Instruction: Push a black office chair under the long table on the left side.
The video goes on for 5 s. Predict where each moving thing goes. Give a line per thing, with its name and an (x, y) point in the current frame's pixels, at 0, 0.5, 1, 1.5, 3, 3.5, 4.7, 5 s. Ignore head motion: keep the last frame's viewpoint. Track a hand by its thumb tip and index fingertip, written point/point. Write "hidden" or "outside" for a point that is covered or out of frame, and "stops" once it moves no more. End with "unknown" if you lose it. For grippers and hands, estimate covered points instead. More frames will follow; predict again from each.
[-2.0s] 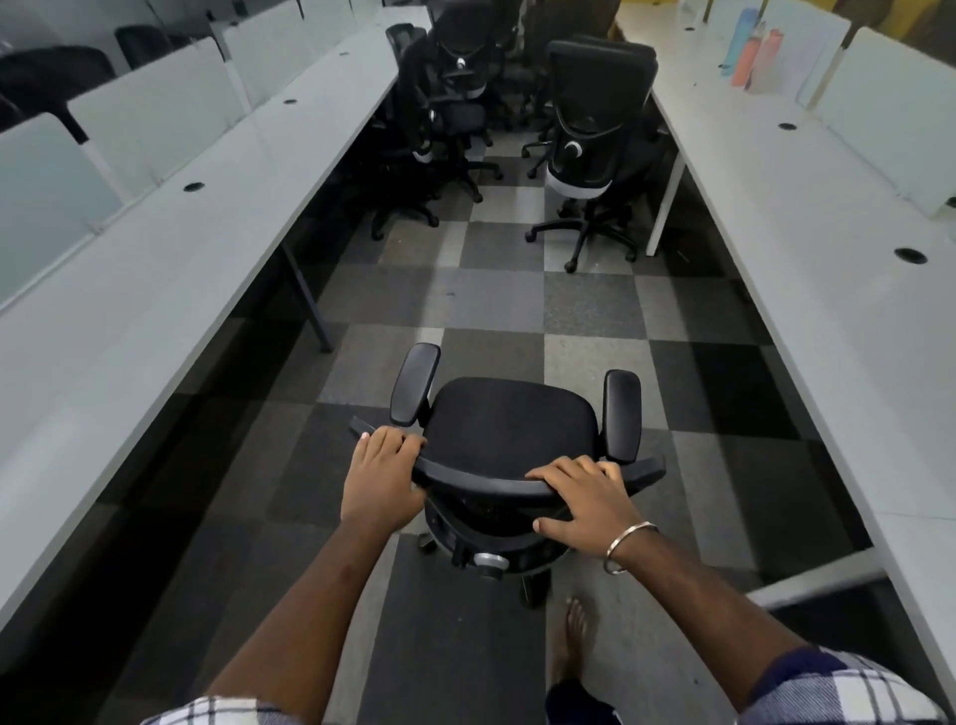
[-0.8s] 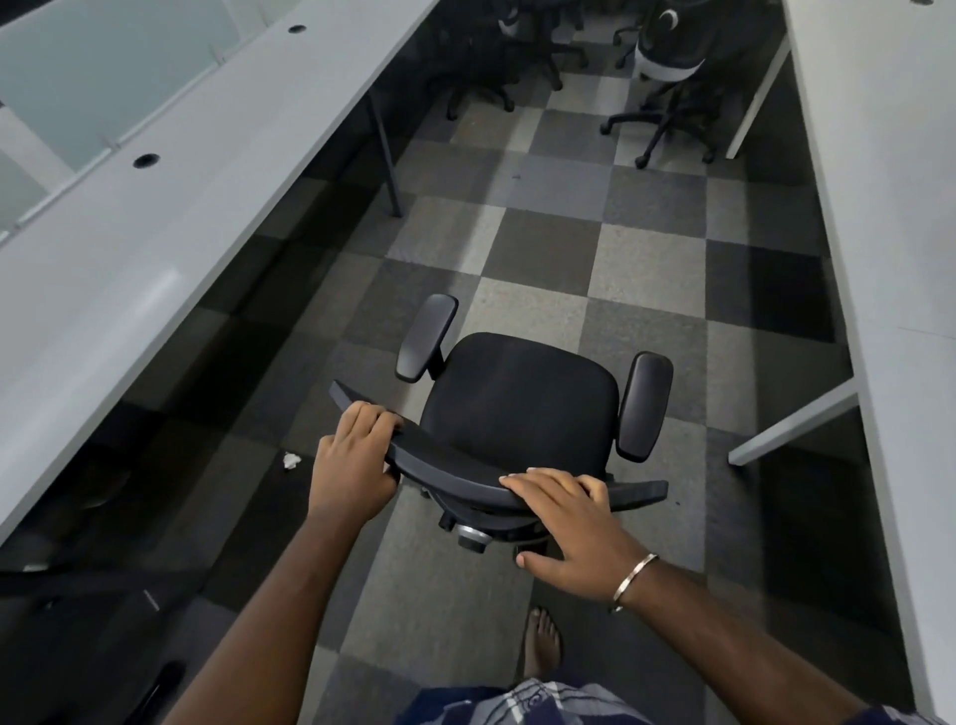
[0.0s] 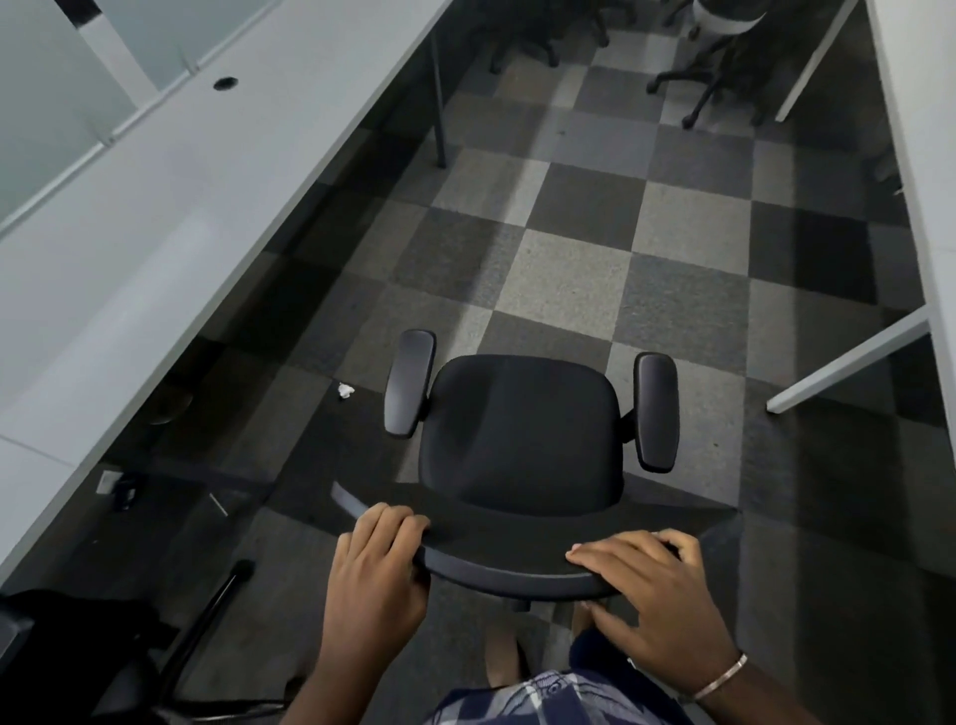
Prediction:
black office chair with rounded armrests: (520, 478) (483, 472) (438, 426) (422, 391) (422, 287) (435, 259) (290, 261) (266, 256)
left hand: (412, 578)/(422, 539) (422, 605)/(422, 557) (390, 543)/(368, 494) (388, 493)/(379, 453) (437, 380)/(426, 354) (459, 334)/(445, 315) (285, 329)/(275, 306) (262, 328)/(249, 305)
right hand: (584, 608)/(572, 560) (579, 542)/(563, 508) (522, 443)/(491, 419) (496, 377)/(465, 360) (497, 267)/(487, 263) (510, 231)/(485, 226) (364, 237)/(341, 231) (337, 232)/(309, 225)

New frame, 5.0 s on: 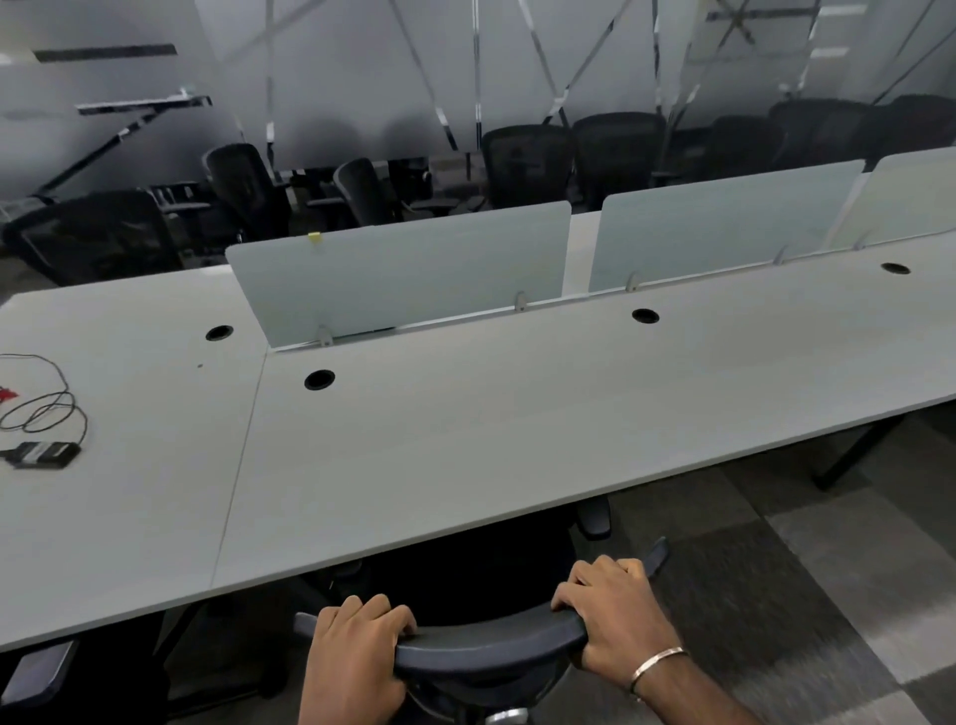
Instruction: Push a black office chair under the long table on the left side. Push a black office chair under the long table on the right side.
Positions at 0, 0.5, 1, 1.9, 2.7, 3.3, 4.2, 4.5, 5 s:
black office chair with rounded armrests: (481, 625) (461, 573) (460, 580) (472, 611) (467, 605) (467, 602) (459, 602) stops
left hand: outside/(403, 676) (395, 604)/(399, 571) (361, 605)/(382, 570) (376, 625)/(391, 593) (364, 621)/(383, 593) (410, 622)/(402, 552) (639, 645)/(632, 563) (791, 656)/(769, 586) outside/(953, 584)
right hand: (584, 682)/(561, 634) (550, 591)/(528, 545) (532, 553)/(508, 523) (546, 605)/(527, 567) (544, 595)/(516, 546) (532, 624)/(533, 527) (710, 649)/(714, 573) (900, 676)/(905, 624) outside

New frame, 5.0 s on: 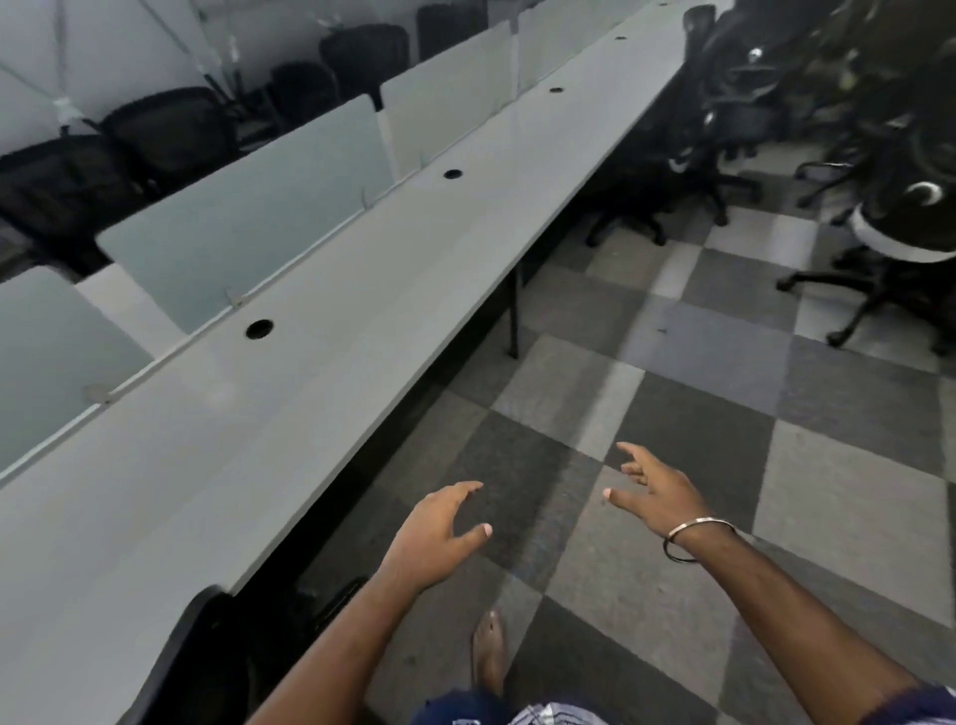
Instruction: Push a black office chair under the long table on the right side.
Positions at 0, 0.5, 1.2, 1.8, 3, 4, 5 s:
black mesh office chair with gray trim: (919, 194) (919, 194) (919, 194) (919, 194) (919, 194) (954, 186) (952, 207)
left hand: (490, 519)/(480, 477) (536, 384)/(537, 360) (712, 283)/(713, 274) (791, 231)/(791, 226) (929, 107)/(928, 104) outside outside
right hand: (606, 495)/(619, 450) (640, 386)/(662, 358) (814, 306)/(833, 291) (914, 242)/(934, 231) outside outside outside

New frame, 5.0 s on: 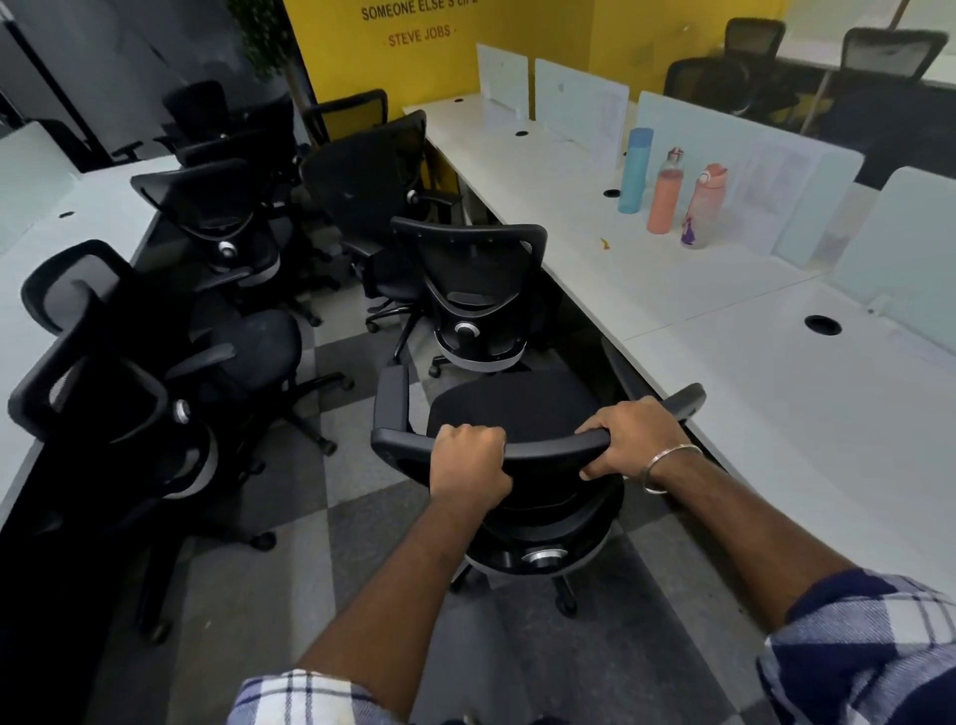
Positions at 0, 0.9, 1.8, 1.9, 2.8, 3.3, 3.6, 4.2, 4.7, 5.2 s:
black mesh office chair with gray trim: (526, 471) (596, 705) outside outside outside hidden hidden hidden hidden hidden
left hand: (496, 471)/(496, 458) outside unknown
right hand: (580, 478)/(580, 441) outside unknown

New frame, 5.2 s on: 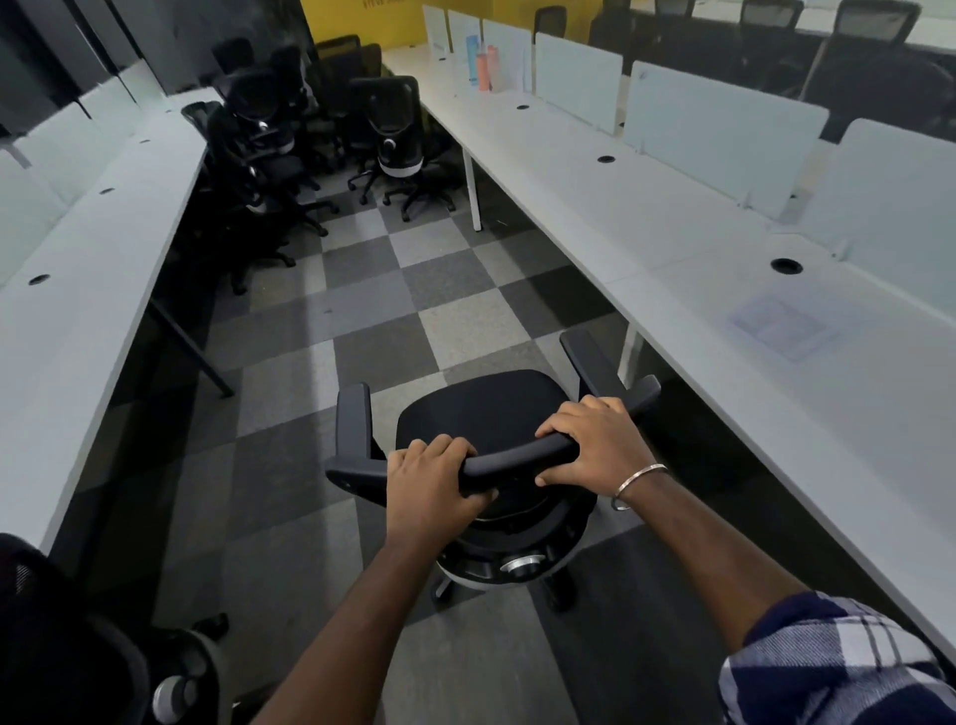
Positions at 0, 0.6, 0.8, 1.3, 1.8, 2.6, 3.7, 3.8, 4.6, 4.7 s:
black mesh office chair with gray trim: (496, 475) (508, 596) (509, 649) (522, 687) (534, 637) (501, 582) (530, 561) (528, 561) (471, 533) (470, 533)
left hand: (494, 493)/(473, 466) (512, 621)/(498, 577) (518, 678)/(497, 625) (425, 565)/(429, 601) (401, 514)/(414, 518) (416, 456)/(412, 445) (430, 487)/(438, 471) (431, 488)/(441, 472) (456, 432)/(446, 408) (459, 437)/(447, 408)
right hand: (533, 482)/(542, 440) (568, 620)/(588, 558) (570, 683)/(597, 616) outside/(569, 674) outside/(602, 669) (553, 639)/(548, 625) (685, 593)/(767, 585) (683, 597)/(766, 589) (458, 487)/(498, 482) (446, 500)/(484, 494)

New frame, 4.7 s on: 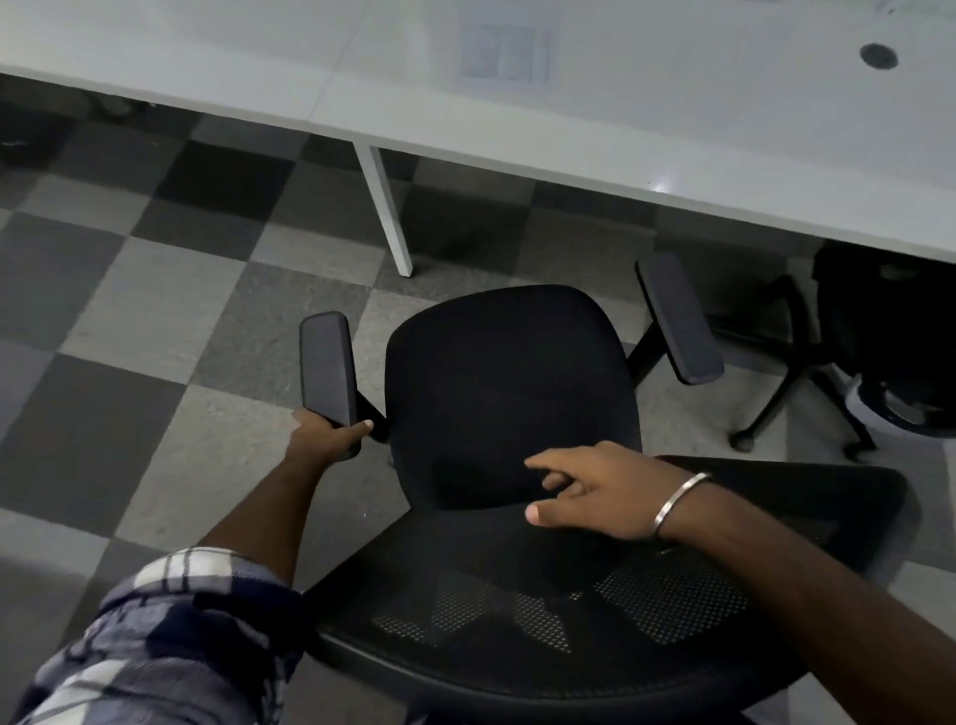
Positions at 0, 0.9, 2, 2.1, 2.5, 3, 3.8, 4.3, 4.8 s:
black mesh office chair with gray trim: (523, 493) (543, 524) (694, 601) (675, 585) (569, 466) (518, 320) (557, 150) (535, 169) (540, 173)
left hand: (371, 427)/(313, 416) (346, 427)/(316, 418) (489, 558)/(498, 546) (463, 531)/(477, 524) (469, 393)/(457, 439) (446, 219)/(418, 264) (468, 43)/(455, 79) (464, 91)/(444, 127) (478, 91)/(456, 130)
right hand: (526, 509)/(521, 452) (539, 489)/(525, 430) (822, 549)/(796, 569) (791, 538)/(771, 562) (772, 426)/(738, 456) (711, 292)/(679, 330) (711, 87)/(684, 141) (700, 131)/(670, 189) (733, 154)/(690, 205)

